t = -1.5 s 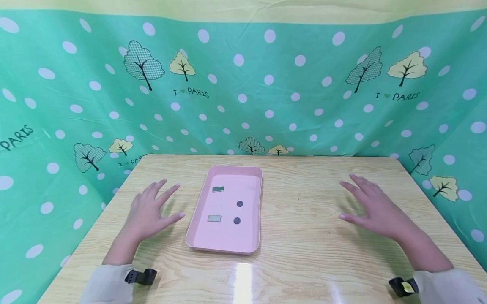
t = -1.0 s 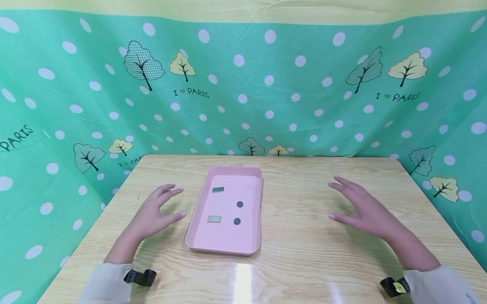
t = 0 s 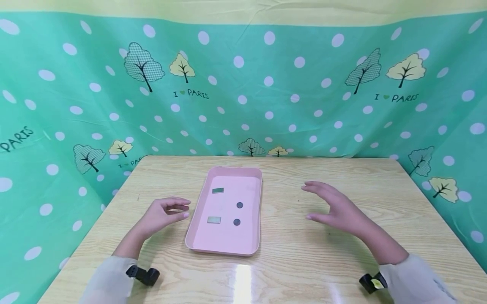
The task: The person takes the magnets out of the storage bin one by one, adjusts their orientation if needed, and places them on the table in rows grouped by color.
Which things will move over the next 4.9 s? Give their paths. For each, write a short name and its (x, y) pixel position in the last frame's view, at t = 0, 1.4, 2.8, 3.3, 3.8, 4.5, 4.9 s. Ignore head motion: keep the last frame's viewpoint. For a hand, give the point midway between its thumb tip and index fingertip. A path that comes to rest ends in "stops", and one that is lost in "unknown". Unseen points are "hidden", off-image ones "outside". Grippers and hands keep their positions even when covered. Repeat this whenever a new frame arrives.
left hand: (185, 210) (197, 194) stops
right hand: (304, 204) (265, 210) (233, 219) (232, 204) (231, 202) (236, 208) (237, 208)

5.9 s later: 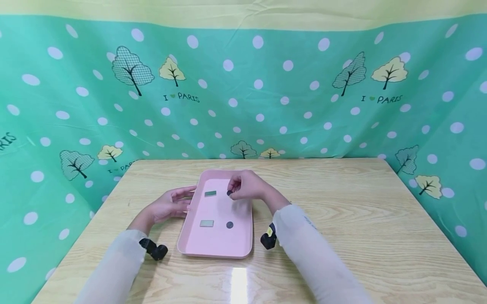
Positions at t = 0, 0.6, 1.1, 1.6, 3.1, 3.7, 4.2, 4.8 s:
round dark magnet: (229, 193) (243, 190) (260, 191) (272, 192) (285, 194) stops
right hand: (227, 196) (241, 193) (257, 194) (269, 196) (283, 195) (273, 189) (260, 192) (248, 195)

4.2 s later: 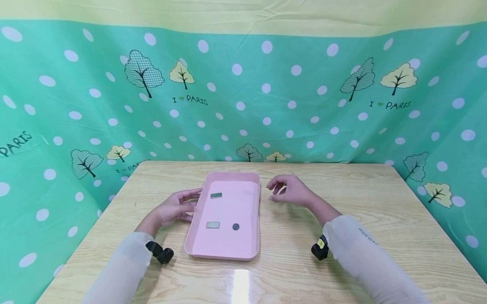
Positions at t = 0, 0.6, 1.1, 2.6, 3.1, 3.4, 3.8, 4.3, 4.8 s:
right hand: (266, 195) (255, 198) (246, 201) (228, 208) (227, 212) (227, 216) (231, 225) (234, 230) (234, 230)

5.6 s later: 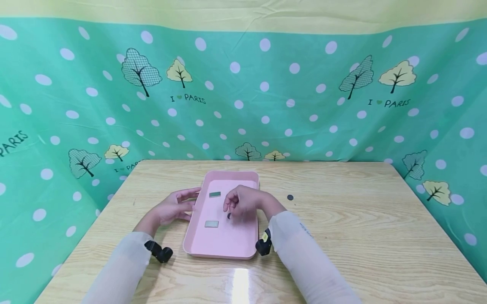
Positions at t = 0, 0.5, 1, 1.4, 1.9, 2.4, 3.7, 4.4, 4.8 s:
round dark magnet: (229, 216) (231, 207) (238, 200) (243, 199) (252, 203) (267, 199) (309, 190) (310, 196) (309, 198)
right hand: (227, 216) (227, 208) (235, 201) (239, 201) (248, 207) (264, 202) (305, 192) (306, 199) (306, 199)

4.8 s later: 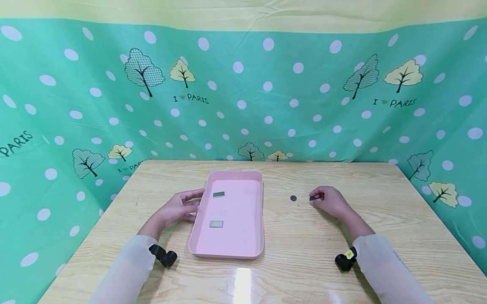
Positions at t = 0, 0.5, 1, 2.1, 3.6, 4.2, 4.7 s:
right hand: (309, 200) (310, 195) (301, 190) (252, 187) (219, 185) (216, 193) (216, 199)

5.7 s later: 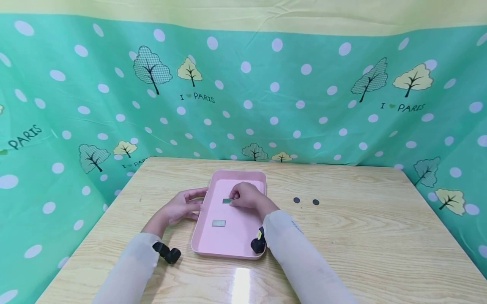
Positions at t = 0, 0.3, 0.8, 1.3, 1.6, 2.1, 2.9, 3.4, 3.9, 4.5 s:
rectangular metallic magnet: (228, 200) (229, 203) (227, 205) (226, 196) (227, 195) (232, 192) (248, 194) (259, 196) (269, 198) (281, 205)
right hand: (227, 204) (230, 206) (227, 205) (226, 197) (227, 195) (232, 193) (249, 195) (260, 197) (271, 201) (283, 208)

